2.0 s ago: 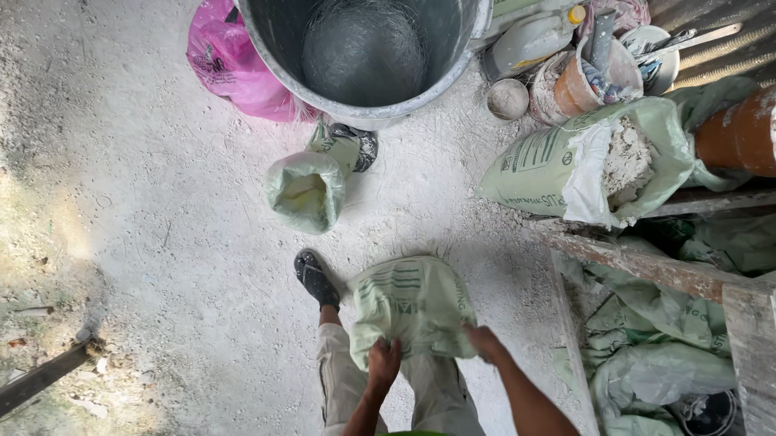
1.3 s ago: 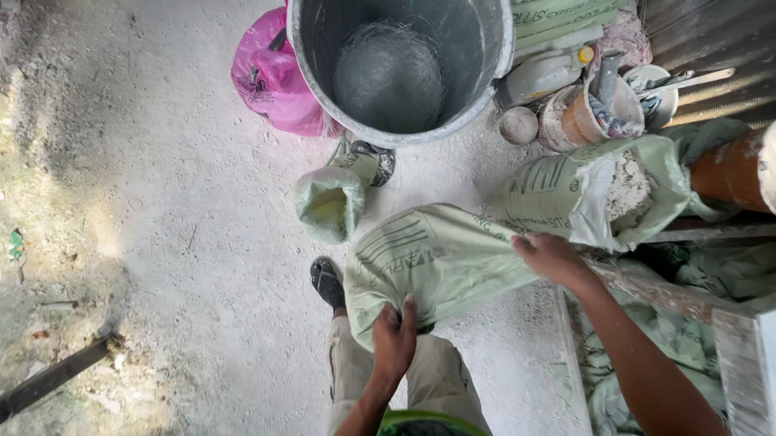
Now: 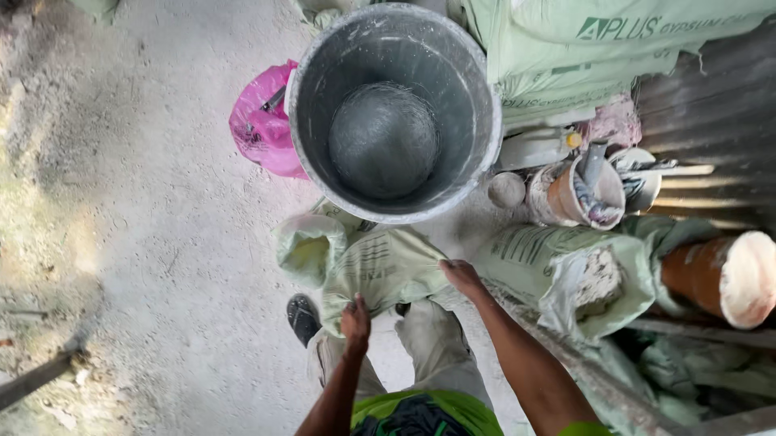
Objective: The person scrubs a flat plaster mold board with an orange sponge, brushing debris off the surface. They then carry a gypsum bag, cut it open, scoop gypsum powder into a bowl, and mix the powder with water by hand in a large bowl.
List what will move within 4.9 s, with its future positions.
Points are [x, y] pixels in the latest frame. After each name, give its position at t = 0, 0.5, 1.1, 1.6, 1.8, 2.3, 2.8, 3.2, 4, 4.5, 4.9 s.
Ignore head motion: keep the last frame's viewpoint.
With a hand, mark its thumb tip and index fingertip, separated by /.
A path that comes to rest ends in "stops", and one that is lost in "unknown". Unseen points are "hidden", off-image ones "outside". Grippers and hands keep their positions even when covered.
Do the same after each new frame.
tied pale green gypsum sack: [382, 272] [383, 274] [388, 273] [391, 288] [389, 287] [396, 282] [400, 281] stops
black-handled knife: [274, 99] [274, 99] [274, 99] [270, 106] [225, 141] [334, 355] hidden hidden hidden [359, 327] [349, 332]
left hand: [360, 281]/[359, 299] [366, 300]/[371, 325] [255, 172]/[258, 173] [263, 123]/[262, 105] [227, 166]/[218, 148] [323, 375]/[327, 355] [348, 343]/[346, 332] [352, 340]/[348, 333] [369, 331]/[364, 322] [346, 335]/[347, 333] [346, 348]/[339, 340]
right hand: [434, 261]/[444, 279] [441, 262]/[452, 276] [423, 297]/[439, 282] [387, 335]/[413, 337] [382, 343]/[390, 345] [369, 334]/[377, 346] [372, 326]/[376, 326] [373, 323]/[377, 321] [383, 324]/[387, 320] [388, 315]/[389, 315] [424, 316]/[417, 326]

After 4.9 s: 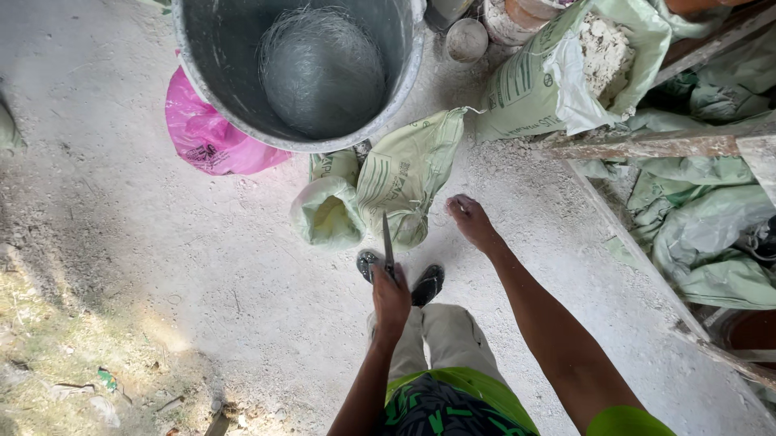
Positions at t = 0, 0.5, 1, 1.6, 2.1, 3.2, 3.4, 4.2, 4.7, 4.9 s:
tied pale green gypsum sack: [409, 173] [404, 170] [398, 166] [395, 170] [392, 167] [394, 171] [396, 169] stops
black-handled knife: [388, 246] [412, 205] [390, 181] [378, 195] [367, 189] [396, 189] [402, 188] [413, 166] [409, 149] [440, 191]
thin white tie string: [410, 208] hidden hidden hidden hidden [388, 186] [390, 184] [407, 176] [409, 164] [410, 173]
left hand: [398, 264]/[389, 262] [418, 201]/[409, 203] [401, 186]/[376, 186] [396, 201]/[387, 203] [384, 193]/[368, 194] [410, 189]/[414, 195] [416, 188]/[417, 191] [427, 176]/[426, 178] [425, 156]/[423, 155] [448, 195]/[448, 196]
right hand: [446, 192]/[446, 206] [429, 156]/[425, 165] [412, 190]/[407, 177] [405, 185]/[403, 186] [402, 187]/[399, 189] [404, 172]/[408, 166] [406, 167]/[407, 165] [419, 158]/[422, 155] [428, 143]/[429, 141] [439, 137]/[443, 138]

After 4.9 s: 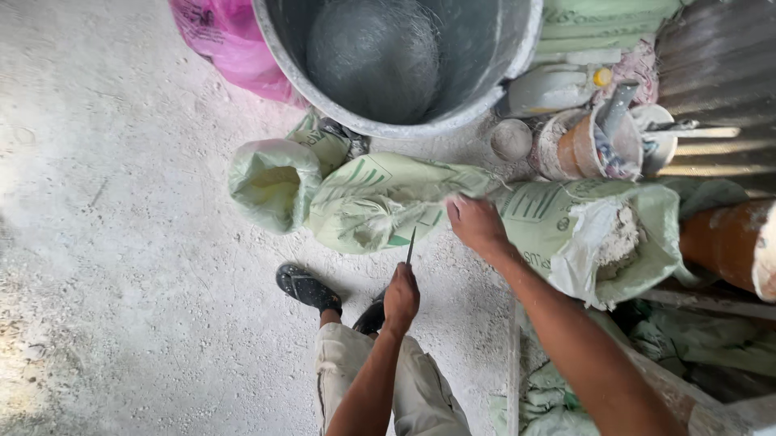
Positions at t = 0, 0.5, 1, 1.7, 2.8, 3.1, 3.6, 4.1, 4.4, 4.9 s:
black-handled knife: [410, 251] [411, 199] [394, 179] [394, 172] [418, 198] [422, 206] [418, 251] [317, 235] [264, 188] [192, 12]
thin white tie string: [394, 212] [417, 203] [408, 197] [407, 196] [405, 199] [406, 199] [522, 166] [582, 214] [482, 234] hidden
left hand: [414, 261]/[412, 261] [417, 206]/[411, 192] [406, 191]/[397, 188] [403, 186]/[395, 184] [423, 214]/[412, 199] [428, 216]/[418, 202] [417, 277]/[409, 258] [318, 270]/[311, 248] [276, 218]/[259, 192] [206, 35]/[194, 24]
right hand: [447, 202]/[448, 204] [421, 202]/[416, 192] [408, 175]/[401, 189] [421, 204]/[420, 197] [435, 193]/[437, 198] [435, 197]/[435, 202] [600, 140]/[597, 141] [595, 178]/[593, 194] [459, 214]/[462, 225] [471, 230]/[466, 236]

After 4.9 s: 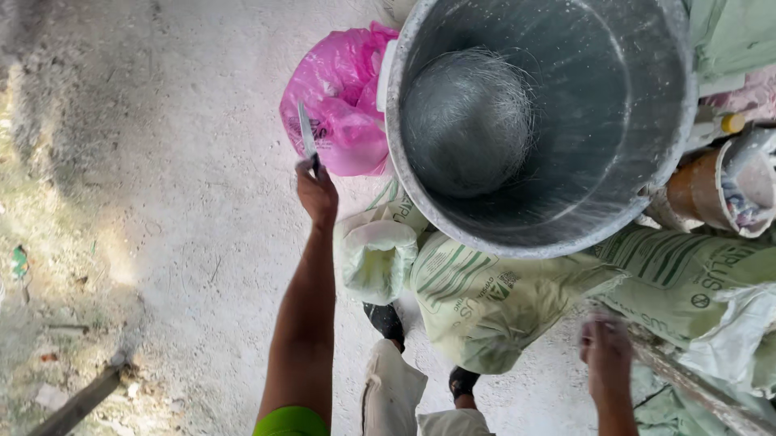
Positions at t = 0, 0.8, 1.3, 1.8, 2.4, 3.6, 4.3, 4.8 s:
tied pale green gypsum sack: [497, 297] [497, 297] [494, 290] [475, 271] stops
left hand: [321, 155]/[310, 148] [401, 251]/[397, 237] [585, 342]/[587, 306] outside outside outside outside outside
right hand: [596, 319]/[586, 318] [616, 278]/[599, 282] [647, 346]/[629, 350] outside outside outside outside outside

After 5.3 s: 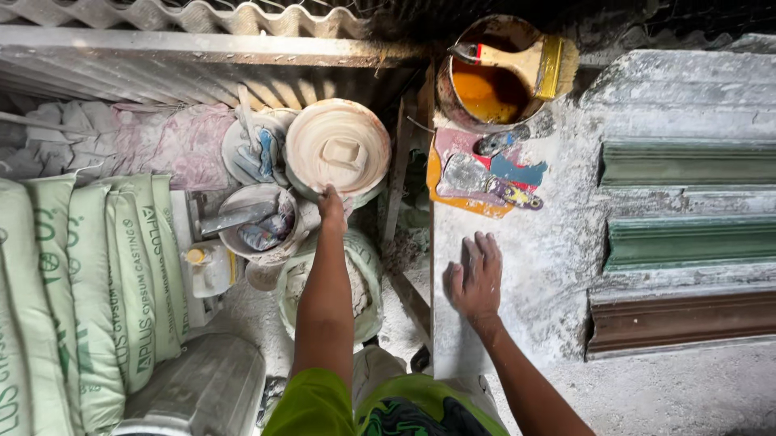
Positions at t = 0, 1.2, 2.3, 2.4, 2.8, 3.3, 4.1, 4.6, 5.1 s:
plaster-coated orange bucket: [338, 149] [456, 276] [528, 318] [534, 327] stops
plaster-crusted black rectangular scoop: [342, 153] [342, 153] [459, 225] [476, 228] [467, 232] [458, 226] [460, 233] [456, 240] [458, 225]
left hand: [327, 174]/[325, 180] [466, 370]/[454, 351] [496, 336]/[448, 302] [527, 344]/[474, 292] [529, 306]/[484, 268] [496, 281]/[476, 251] [488, 273]/[482, 255] [506, 281]/[474, 258] [539, 303]/[477, 268]
right hand: [458, 264]/[469, 238] [523, 250]/[512, 215] [520, 305]/[523, 243] [555, 316]/[541, 247] [539, 272]/[517, 240] [525, 245]/[494, 240] [544, 248]/[487, 252] [532, 263]/[500, 260] [544, 247]/[489, 284]

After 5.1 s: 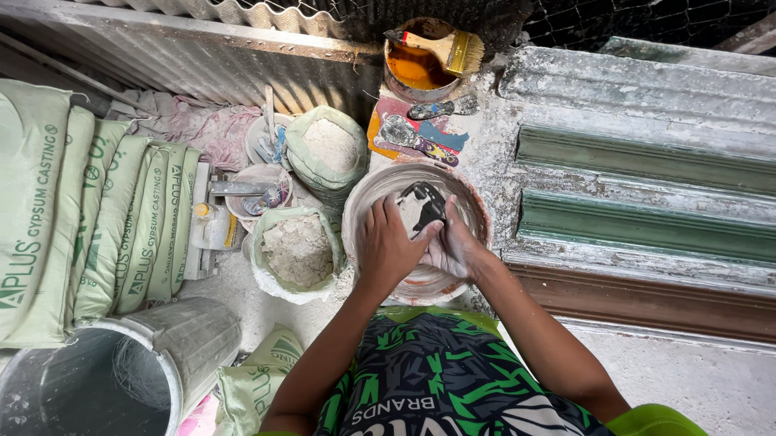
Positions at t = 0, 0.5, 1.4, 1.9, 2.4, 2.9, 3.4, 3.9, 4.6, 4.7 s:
plaster-coated orange bucket: [416, 233] [416, 233] [416, 233] [416, 233] [416, 233] [416, 233] [413, 231] [430, 242] [443, 235] [431, 229]
plaster-crusted black rectangular scoop: [420, 210] [418, 218] [426, 215] [386, 203] [338, 237] [296, 225] [289, 226] [370, 152] [434, 129] [434, 129]
left hand: [434, 227]/[389, 195] [410, 199]/[404, 196] [394, 202]/[381, 194] [376, 210]/[362, 181] [336, 226]/[314, 221] [308, 226]/[292, 224] [315, 226]/[298, 225] [338, 145]/[361, 144] [391, 155]/[389, 151] [369, 181]/[379, 178]
right hand: [451, 192]/[407, 222] [433, 226]/[436, 185] [443, 214]/[452, 204] [440, 223]/[436, 217] [429, 216]/[422, 210] [437, 215]/[437, 210] [472, 215]/[475, 207] [491, 236]/[489, 218] [502, 236]/[497, 218] [492, 227]/[485, 214]

